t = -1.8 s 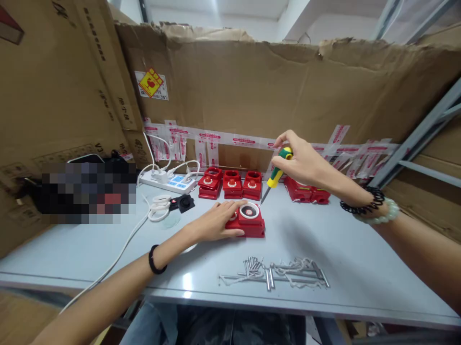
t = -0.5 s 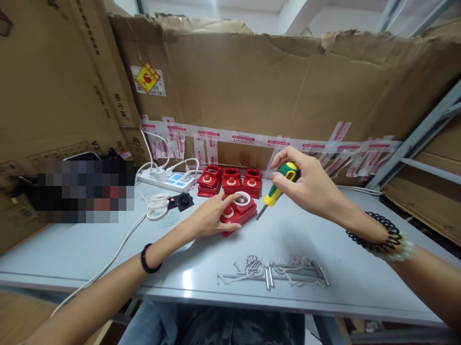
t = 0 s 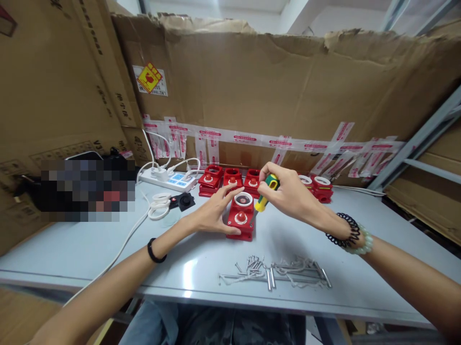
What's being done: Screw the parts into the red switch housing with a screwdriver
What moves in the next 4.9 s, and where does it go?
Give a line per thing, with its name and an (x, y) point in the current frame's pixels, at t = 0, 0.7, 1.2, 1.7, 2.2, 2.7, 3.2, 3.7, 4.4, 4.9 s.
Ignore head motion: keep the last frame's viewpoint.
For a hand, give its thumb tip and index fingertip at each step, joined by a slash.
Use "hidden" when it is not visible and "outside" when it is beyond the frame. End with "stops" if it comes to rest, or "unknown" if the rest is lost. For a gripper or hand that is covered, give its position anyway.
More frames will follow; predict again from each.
right hand: (262, 185)/(263, 183) (270, 185)/(271, 185) (269, 184)/(270, 182) (270, 183)/(270, 180) (264, 184)/(266, 182) (254, 184)/(256, 181) (256, 194)/(256, 189) (255, 193)/(257, 185) (257, 186)/(256, 183) (255, 198)/(253, 188)

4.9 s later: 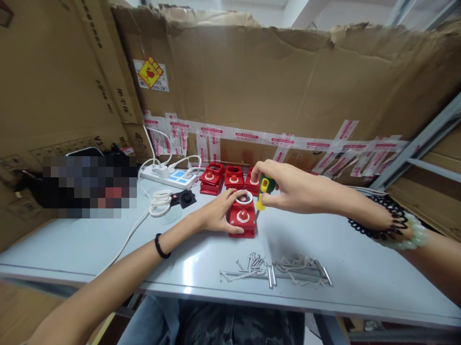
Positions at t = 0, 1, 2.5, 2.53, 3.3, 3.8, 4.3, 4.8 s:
green and yellow screwdriver: (263, 196) (268, 198) (276, 214) (277, 213) (253, 196) stops
left hand: (241, 233)/(249, 193) (242, 233)/(249, 193) (256, 255)/(252, 249) (256, 258)/(252, 251) (240, 236)/(245, 190) (244, 237)/(243, 191) stops
right hand: (258, 195)/(256, 185) (263, 194)/(258, 175) (271, 200)/(264, 182) (272, 199)/(265, 181) (253, 178)/(246, 169) (254, 179)/(250, 170) (253, 177)/(250, 167) (252, 175)/(250, 164)

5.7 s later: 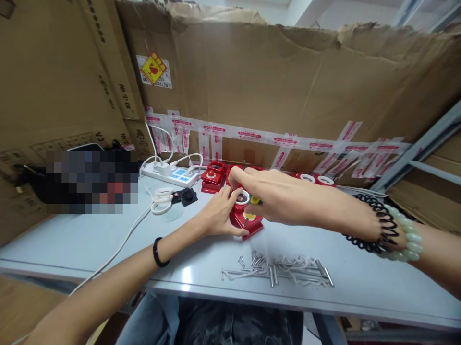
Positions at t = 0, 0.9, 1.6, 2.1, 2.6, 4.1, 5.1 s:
green and yellow screwdriver: (254, 203) (254, 201) (254, 203) (255, 202) (256, 203) (256, 193) (297, 272)
right hand: (247, 203)/(241, 194) (252, 198)/(246, 188) (250, 199)/(246, 185) (252, 188)/(246, 172) (250, 196)/(239, 175) (252, 182)/(248, 171) (255, 242)/(257, 243)

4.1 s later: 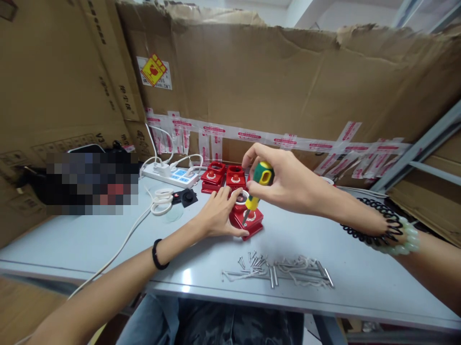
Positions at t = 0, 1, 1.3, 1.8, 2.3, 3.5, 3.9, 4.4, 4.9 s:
green and yellow screwdriver: (256, 194) (297, 274) (302, 273) (287, 205) hidden (312, 213) (309, 212) (308, 212) (293, 215)
red switch housing cover: (247, 214) (245, 211) (247, 212) (247, 213) (248, 211) (275, 190) (273, 193) (274, 195) (270, 209)
white plastic ring: (241, 197) (242, 198) (242, 197) (243, 197) (243, 195) (273, 180) (272, 183) (271, 184) (265, 192)
black insert with pink centre: (241, 198) (242, 199) (242, 198) (242, 198) (242, 196) (210, 187) (189, 192) (186, 194) (190, 196)
left hand: (248, 234)/(243, 192) (246, 233)/(243, 192) (249, 235)/(244, 190) (246, 207)/(249, 189) (246, 204)/(249, 186) (224, 183)/(229, 176) (194, 190)/(197, 189) (177, 214)/(185, 206) (268, 204)/(268, 187)
right hand: (252, 183)/(248, 172) (255, 243)/(258, 244) (263, 240)/(267, 242) (267, 206)/(268, 196) (244, 225)/(251, 203) (283, 204)/(287, 187) (281, 205)/(286, 188) (280, 208)/(286, 189) (275, 224)/(277, 195)

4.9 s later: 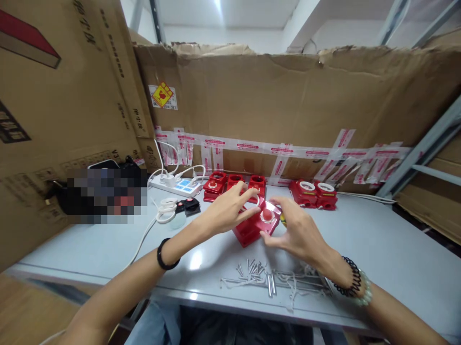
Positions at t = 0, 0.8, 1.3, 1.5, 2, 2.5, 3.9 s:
green and yellow screwdriver: (284, 220) (313, 266) (285, 225) (283, 225) (287, 221) (290, 221) (263, 214)
red switch housing cover: (262, 215) (275, 233) (266, 218) (263, 220) (270, 213) (267, 223) (241, 220)
white plastic ring: (252, 198) (256, 217) (253, 210) (248, 213) (253, 209) (227, 211) (165, 203)
left hand: (259, 210)/(261, 194) (260, 245)/(266, 209) (252, 204)/(258, 205) (248, 195)/(258, 208) (258, 223)/(261, 196) (233, 193)/(234, 216) (227, 227)/(246, 205)
right hand: (267, 229)/(268, 201) (273, 236)/(256, 231) (261, 236)/(273, 200) (261, 234)/(269, 201) (261, 236)/(268, 198) (275, 221)/(268, 199) (243, 228)/(247, 201)

